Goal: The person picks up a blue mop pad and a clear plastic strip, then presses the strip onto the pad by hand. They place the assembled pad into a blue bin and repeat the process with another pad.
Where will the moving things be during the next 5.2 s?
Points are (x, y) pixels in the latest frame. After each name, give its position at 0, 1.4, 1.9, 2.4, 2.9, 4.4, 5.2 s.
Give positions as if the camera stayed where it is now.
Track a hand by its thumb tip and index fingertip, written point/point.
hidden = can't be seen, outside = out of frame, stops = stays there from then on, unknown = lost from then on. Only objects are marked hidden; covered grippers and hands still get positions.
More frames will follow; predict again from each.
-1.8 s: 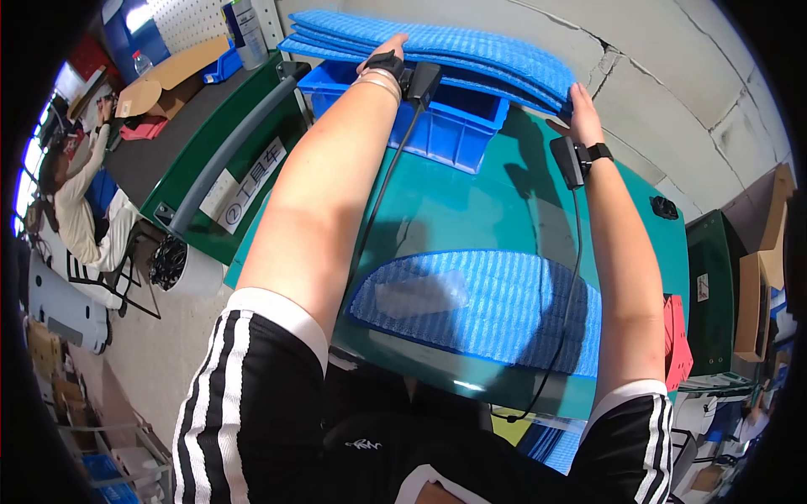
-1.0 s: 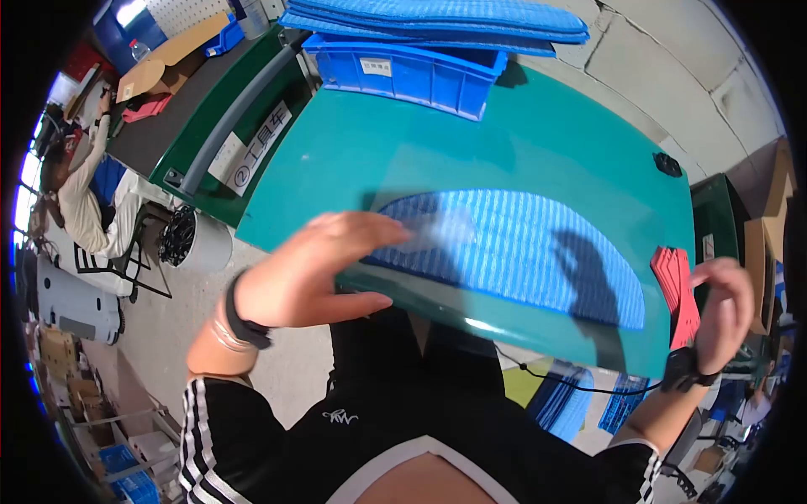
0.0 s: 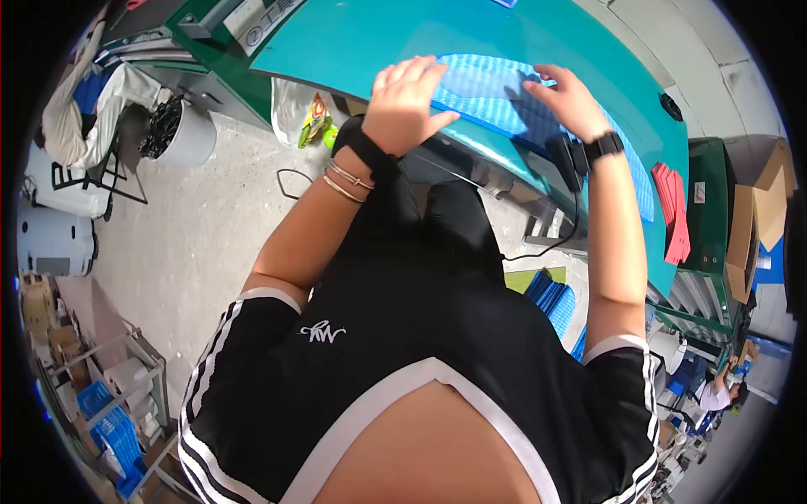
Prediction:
clear plastic strip: (477, 79) (437, 65) (436, 71) (439, 73) (454, 77) (468, 76) (459, 80)
left hand: (449, 112)/(443, 66) (429, 88)/(430, 77) (414, 95)/(414, 77) (424, 91)/(430, 67) (436, 94)/(438, 82) (461, 106)/(462, 94) (475, 64)/(466, 56)
right hand: (528, 88)/(537, 70) (444, 57)/(456, 48) (436, 84)/(445, 37) (448, 53)/(453, 55) (459, 54)/(467, 50) (484, 63)/(485, 49) (477, 135)/(481, 95)

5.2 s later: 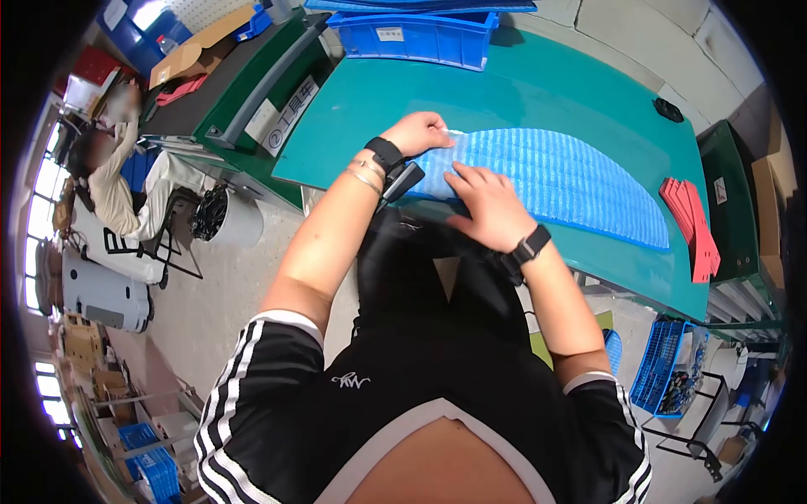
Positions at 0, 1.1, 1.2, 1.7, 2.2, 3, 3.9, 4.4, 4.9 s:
clear plastic strip: (440, 164) (469, 164) (472, 167) (469, 160) (468, 170) (449, 183) (485, 161) (479, 154) (476, 144)
left hand: (451, 144)/(444, 138) (467, 135)/(463, 133) (465, 137)/(463, 135) (466, 137)/(463, 134) (464, 150)/(461, 154) (457, 159)/(451, 157) (477, 132)/(474, 131) (478, 133)/(472, 129) (473, 115)/(469, 117)
right hand: (455, 215)/(452, 178) (477, 199)/(480, 178) (473, 175)/(473, 155) (465, 216)/(459, 187) (471, 216)/(499, 167) (449, 238)/(451, 205) (484, 200)/(492, 170) (469, 185)/(472, 164) (469, 222)/(485, 180)

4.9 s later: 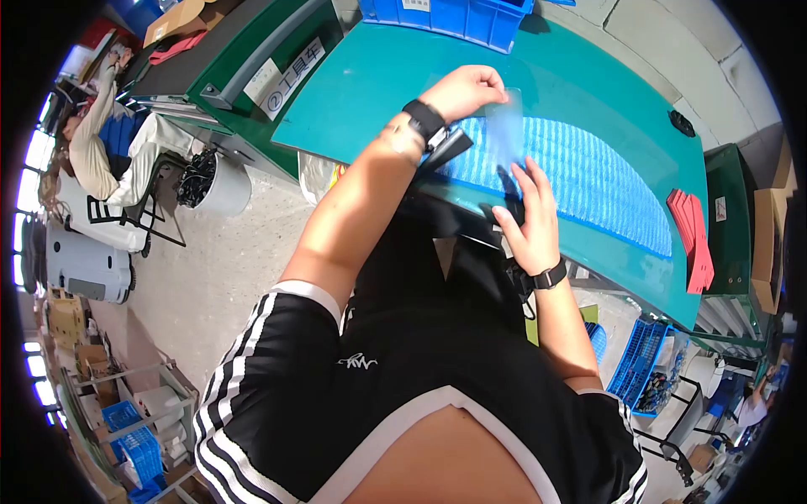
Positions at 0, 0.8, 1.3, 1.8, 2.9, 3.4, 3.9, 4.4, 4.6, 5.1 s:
clear plastic strip: (506, 130) (503, 170) (498, 168) (513, 140) (510, 144) (538, 183) (513, 180) (513, 174) stops
left hand: (507, 99)/(501, 100) (513, 137)/(505, 136) (501, 138)/(496, 136) (520, 111)/(512, 108) (516, 120)/(507, 115) (538, 161)/(532, 159) (525, 141)/(519, 140) (513, 139)/(508, 136) (514, 141)/(505, 137) (529, 144)/(521, 139)
right hand: (494, 210)/(515, 169) (495, 215)/(517, 169) (490, 223)/(496, 202) (499, 207)/(517, 172) (496, 210)/(518, 170) (520, 220)/(538, 196) (527, 210)/(542, 186) (507, 208)/(521, 175) (502, 206)/(517, 170) (525, 225)/(541, 194)

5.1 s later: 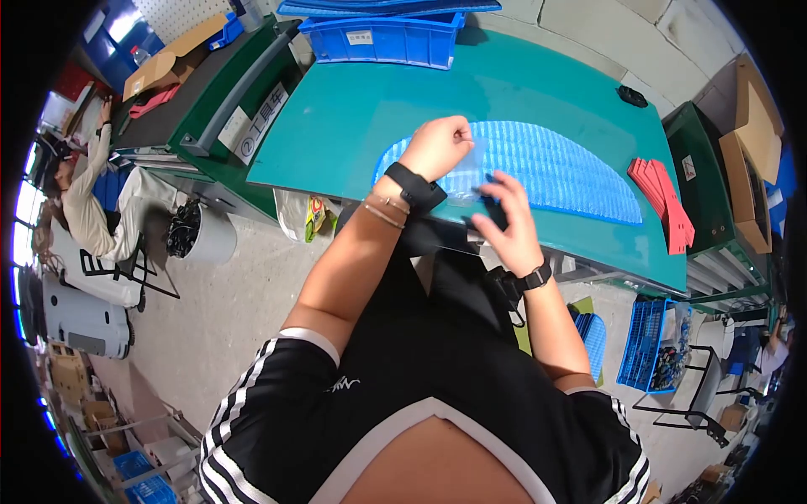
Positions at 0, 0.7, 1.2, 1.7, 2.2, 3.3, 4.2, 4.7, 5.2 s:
clear plastic strip: (464, 171) (476, 141) (478, 136) (479, 118) (482, 193) (473, 163) (480, 143) stops
left hand: (470, 145)/(463, 141) (477, 122)/(470, 120) (474, 122)/(470, 119) (477, 101)/(472, 103) (483, 159)/(478, 161) (470, 205)/(483, 182) (504, 208)/(488, 174) (501, 210)/(487, 176) (487, 211)/(487, 178)
right hand: (477, 217)/(487, 186) (486, 156)/(484, 134) (483, 159)/(479, 151) (480, 191)/(496, 158) (482, 194)/(501, 168) (484, 146)/(485, 148) (488, 121)/(491, 118) (474, 124)/(468, 128) (484, 120)/(486, 120)

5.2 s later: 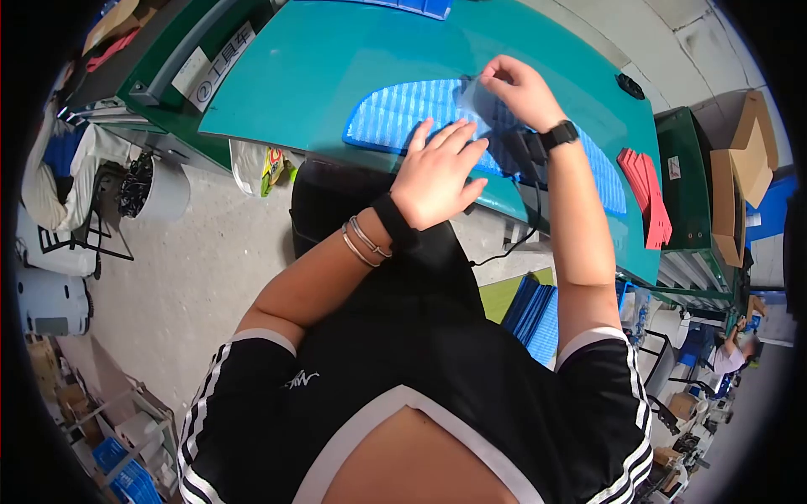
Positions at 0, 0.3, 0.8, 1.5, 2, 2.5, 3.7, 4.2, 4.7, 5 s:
clear plastic strip: (477, 107) (494, 140) (470, 128) (470, 141) (470, 130) (470, 131) (475, 135) (470, 137) (525, 146) (513, 151)
left hand: (478, 183)/(483, 146) (467, 215)/(478, 187) (464, 201)/(472, 163) (468, 201)/(473, 171) (466, 183)/(469, 183) (466, 186)/(465, 192) (469, 182)/(472, 171) (465, 184)/(472, 176) (482, 136)/(469, 107) (491, 148)/(492, 114)
right hand: (485, 80)/(487, 81) (509, 114)/(508, 116) (482, 111)/(482, 114) (479, 108)/(482, 107) (473, 105)/(474, 98) (466, 165)/(463, 123) (472, 101)/(481, 100) (470, 108)/(477, 107) (569, 140)/(571, 146) (548, 154)/(550, 160)

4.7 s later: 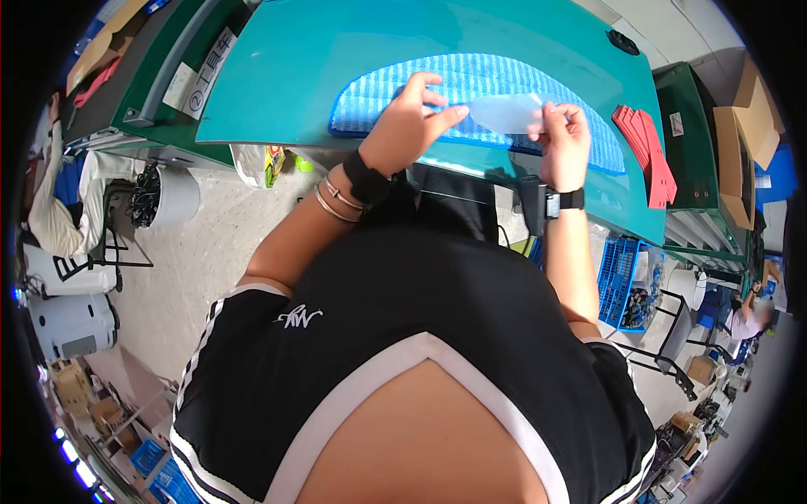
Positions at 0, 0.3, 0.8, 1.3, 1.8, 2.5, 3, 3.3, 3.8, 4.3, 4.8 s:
clear plastic strip: (504, 113) (492, 120) (488, 125) (477, 121) (479, 123) (488, 97) (487, 98) (486, 95) (492, 85) (478, 83) (492, 89)
left hand: (455, 111)/(441, 84) (468, 120)/(466, 86) (456, 122)/(468, 101) (458, 143)/(466, 130) (446, 105)/(444, 94) (452, 78)/(448, 78) (456, 98)/(453, 88) (449, 86)/(444, 75) (473, 66)/(471, 55) (458, 64)/(455, 59) (451, 67)/(452, 65)
right hand: (549, 103)/(552, 109) (529, 119)/(533, 125) (518, 128)/(529, 126) (501, 132)/(498, 123) (516, 124)/(526, 120) (526, 97)/(531, 93) (515, 111)/(518, 101) (518, 103)/(526, 92) (521, 98)/(521, 91) (489, 78)/(489, 71) (522, 102)/(524, 88)

